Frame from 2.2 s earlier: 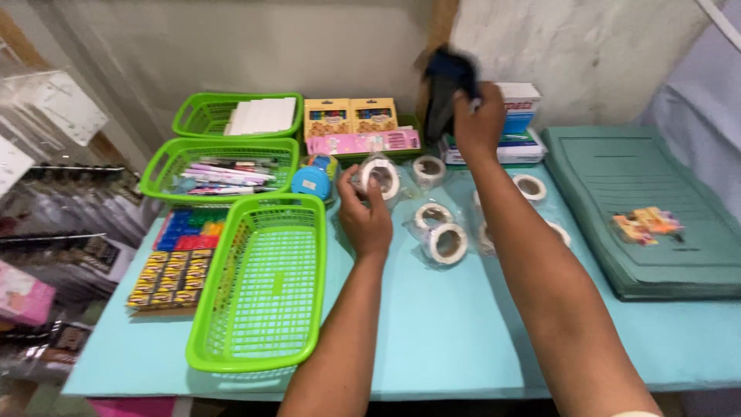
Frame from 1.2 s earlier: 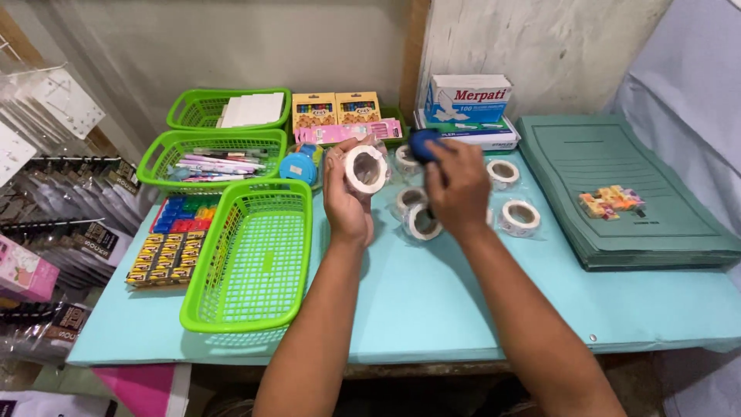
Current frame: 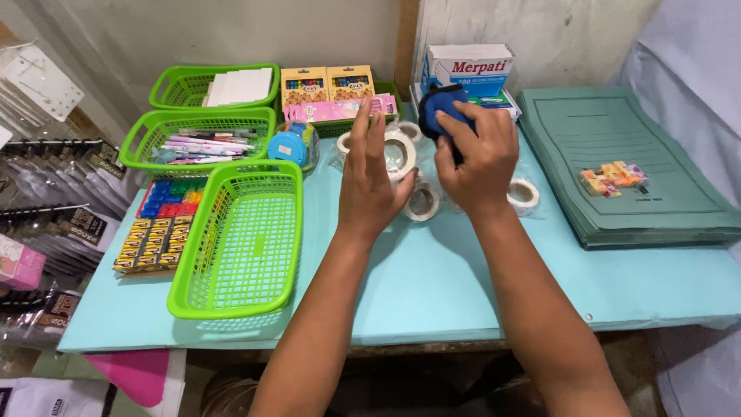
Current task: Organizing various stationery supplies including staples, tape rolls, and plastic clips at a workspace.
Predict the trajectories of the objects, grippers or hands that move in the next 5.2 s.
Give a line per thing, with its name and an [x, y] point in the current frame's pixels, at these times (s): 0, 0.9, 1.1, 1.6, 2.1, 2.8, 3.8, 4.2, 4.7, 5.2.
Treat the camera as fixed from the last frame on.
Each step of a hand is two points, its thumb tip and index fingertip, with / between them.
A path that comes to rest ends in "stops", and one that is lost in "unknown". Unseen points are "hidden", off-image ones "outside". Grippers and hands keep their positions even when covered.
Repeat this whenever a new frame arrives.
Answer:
blue and black cloth: [442, 114] [406, 128] [430, 125] [426, 137] [422, 138] [442, 139] [393, 157] [456, 138] [418, 146] [408, 140]
green plastic basket: [241, 237] [241, 237] [214, 245] [218, 274] [255, 259] [261, 243] [255, 250] stops
wrapped white tape roll: [396, 154] [363, 136] [337, 145] [315, 213] [300, 230] [287, 212] [281, 213] stops
wrapped white tape roll: [420, 203] [420, 203] [420, 203] [420, 203] [420, 203] [420, 203] [406, 179] [399, 167] [392, 164] [397, 171]
left hand: [416, 170]/[381, 115] [353, 139]/[352, 107] [347, 136]/[334, 105] [345, 204]/[338, 172] [306, 245]/[310, 209] [278, 206]/[281, 200] [372, 160]/[380, 136] [389, 167]/[400, 140] [409, 174]/[357, 129] [410, 174]/[373, 136]
right hand: [438, 145]/[434, 121] [410, 155]/[406, 132] [432, 146]/[432, 122] [429, 149]/[429, 127] [426, 152]/[426, 130] [444, 148]/[448, 128] [401, 178]/[403, 152] [455, 138]/[463, 120] [415, 157]/[421, 134] [414, 166]/[409, 140]

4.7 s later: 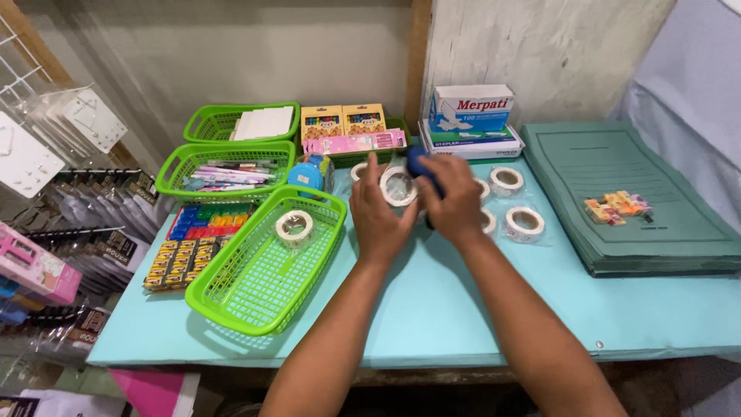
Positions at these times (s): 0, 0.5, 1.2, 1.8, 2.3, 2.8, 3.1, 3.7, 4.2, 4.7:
blue and black cloth: [423, 171] [413, 165] [411, 212] [418, 184] [427, 183] [475, 162] [472, 161] [390, 173] [392, 174] [404, 176]
wrapped white tape roll: [398, 186] [402, 193] [373, 175] [294, 230] [280, 254] [274, 263] stops
wrapped white tape roll: [413, 210] [413, 210] [413, 210] [413, 210] [413, 210] [413, 210] [424, 208] [370, 171] [372, 164] [361, 167]
left hand: [414, 197]/[367, 156] [415, 197]/[381, 161] [364, 179]/[366, 152] [306, 244]/[297, 211] [291, 272]/[275, 234] [429, 234]/[420, 200] [432, 222]/[427, 193] [357, 175]/[377, 160] [372, 176]/[377, 151] [415, 205]/[384, 152]
right hand: [420, 181]/[425, 160] [418, 189]/[414, 166] [417, 203]/[400, 175] [421, 193]/[421, 171] [427, 190]/[428, 168] [471, 169]/[485, 150] [468, 171]/[482, 150] [409, 204]/[386, 171] [409, 209]/[390, 168] [421, 203]/[402, 184]

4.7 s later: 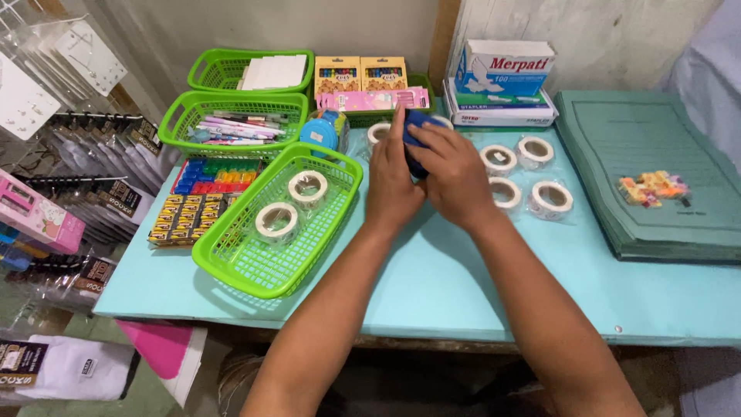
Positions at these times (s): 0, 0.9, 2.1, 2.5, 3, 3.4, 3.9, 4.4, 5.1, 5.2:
blue and black cloth: [418, 137] [458, 142] [542, 120] [439, 136] [470, 127] [462, 132] [452, 139] [459, 176] [450, 151] [452, 149]
wrapped white tape roll: [370, 124] [341, 131] [304, 185] stops
wrapped white tape roll: [502, 193] hidden [494, 207] [410, 139] [413, 129] [414, 125] [435, 142] [431, 163] [281, 217] [282, 218]
left hand: [428, 169]/[398, 108] [357, 148]/[337, 92] [497, 228]/[490, 200] [399, 139]/[415, 134] [398, 135]/[414, 121] [432, 142]/[392, 101] [443, 163]/[423, 113] [431, 183]/[406, 149] [271, 231]/[267, 210] [266, 230]/[267, 210]
right hand: [435, 167]/[415, 146] [474, 155]/[459, 124] [538, 137]/[568, 112] [453, 158]/[450, 109] [477, 147]/[475, 101] [473, 148]/[467, 112] [469, 158]/[450, 130] [459, 158]/[453, 136] [466, 159]/[455, 137] [467, 159]/[455, 135]

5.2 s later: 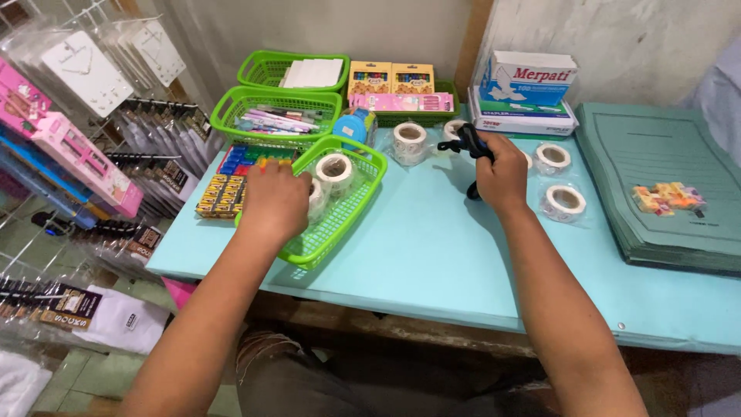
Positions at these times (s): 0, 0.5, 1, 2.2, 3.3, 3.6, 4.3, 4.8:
blue and black cloth: [472, 147] [599, 130] [564, 129] [518, 130] [489, 141] [485, 143] [476, 147] [484, 145]
wrapped white tape roll: [524, 161] [524, 161] [501, 167] [458, 114] [445, 104] [458, 128] [292, 215] [294, 223]
left hand: [297, 204]/[299, 187] [496, 203]/[495, 159] [505, 190]/[496, 165] [462, 119]/[433, 95] [470, 127]/[436, 89] [479, 163]/[463, 103] [301, 232]/[282, 212] [349, 202]/[327, 167]
right hand: [486, 157]/[476, 134] [599, 137]/[632, 123] [566, 138]/[591, 123] [522, 145]/[529, 112] [500, 156]/[493, 126] [475, 156]/[479, 133] [490, 160]/[482, 137] [498, 158]/[489, 135]

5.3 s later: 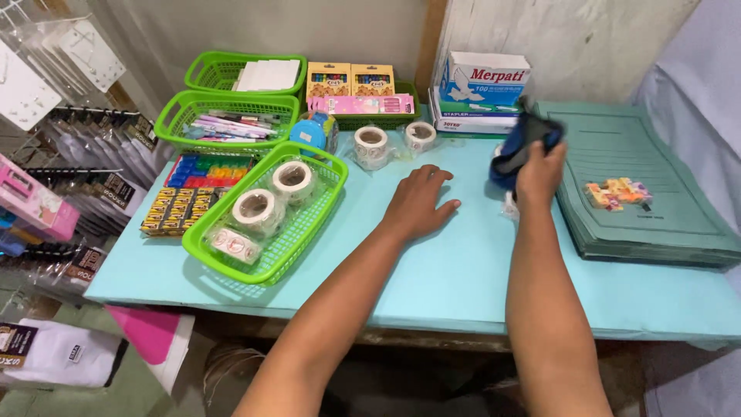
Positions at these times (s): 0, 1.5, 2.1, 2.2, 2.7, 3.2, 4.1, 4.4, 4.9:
blue and black cloth: [523, 145] [456, 127] [423, 197] [415, 163] stops
wrapped white tape roll: hidden [399, 140] [394, 146] [355, 163] [224, 212] [236, 217] [259, 221] stops
left hand: [456, 205]/[449, 178] [392, 141]/[393, 117] [413, 164]/[388, 123] [378, 185]/[349, 142] [256, 222]/[223, 192] [261, 232]/[229, 199] [273, 239]/[248, 204] [281, 248]/[265, 176] [300, 212]/[296, 165]
right hand: [539, 141]/[556, 137] [462, 147]/[467, 117] [421, 164]/[417, 143] [431, 169]/[420, 144] [432, 164]/[426, 140] stops

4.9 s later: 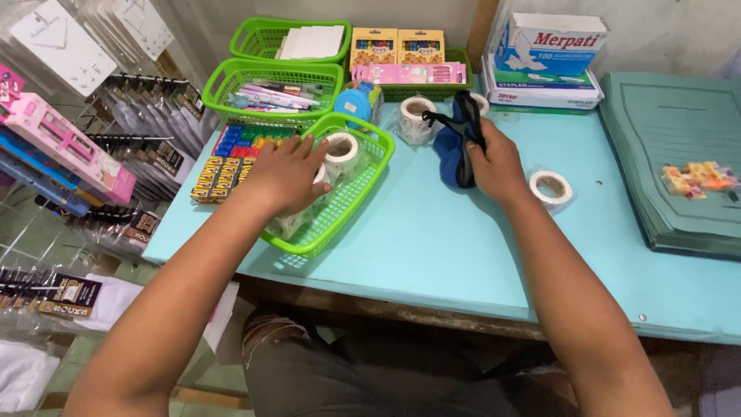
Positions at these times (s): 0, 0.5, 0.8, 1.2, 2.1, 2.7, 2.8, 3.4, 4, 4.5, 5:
blue and black cloth: [459, 139] [459, 139] [511, 108] [651, 97] [480, 115] [475, 128] [482, 140] [496, 144] [501, 141] [547, 127] [540, 124]
wrapped white tape roll: [549, 189] [549, 189] [549, 189] [553, 198] [459, 120] [447, 115] [452, 111] [370, 153] [364, 171] stops
wrapped white tape roll: [479, 104] [479, 104] [479, 104] [479, 104] [479, 104] [479, 104] [479, 104] [479, 104] [479, 104] [479, 106] [491, 133]
left hand: [329, 188]/[327, 138] [334, 176]/[353, 143] [385, 174]/[394, 132] [548, 234]/[563, 169] [436, 114]/[461, 107] [435, 113]/[449, 99] [441, 110]/[448, 90] [377, 157]/[361, 153] [386, 150]/[364, 127] [488, 156]/[494, 115] [490, 156]/[490, 130]
right hand: [472, 143]/[472, 119] [472, 143]/[472, 121] [524, 119]/[533, 99] [652, 121]/[690, 107] [498, 138]/[494, 93] [488, 148]/[474, 106] [505, 150]/[484, 118] [517, 147]/[507, 117] [523, 147]/[511, 119] [565, 133]/[572, 106] [556, 131]/[560, 104]

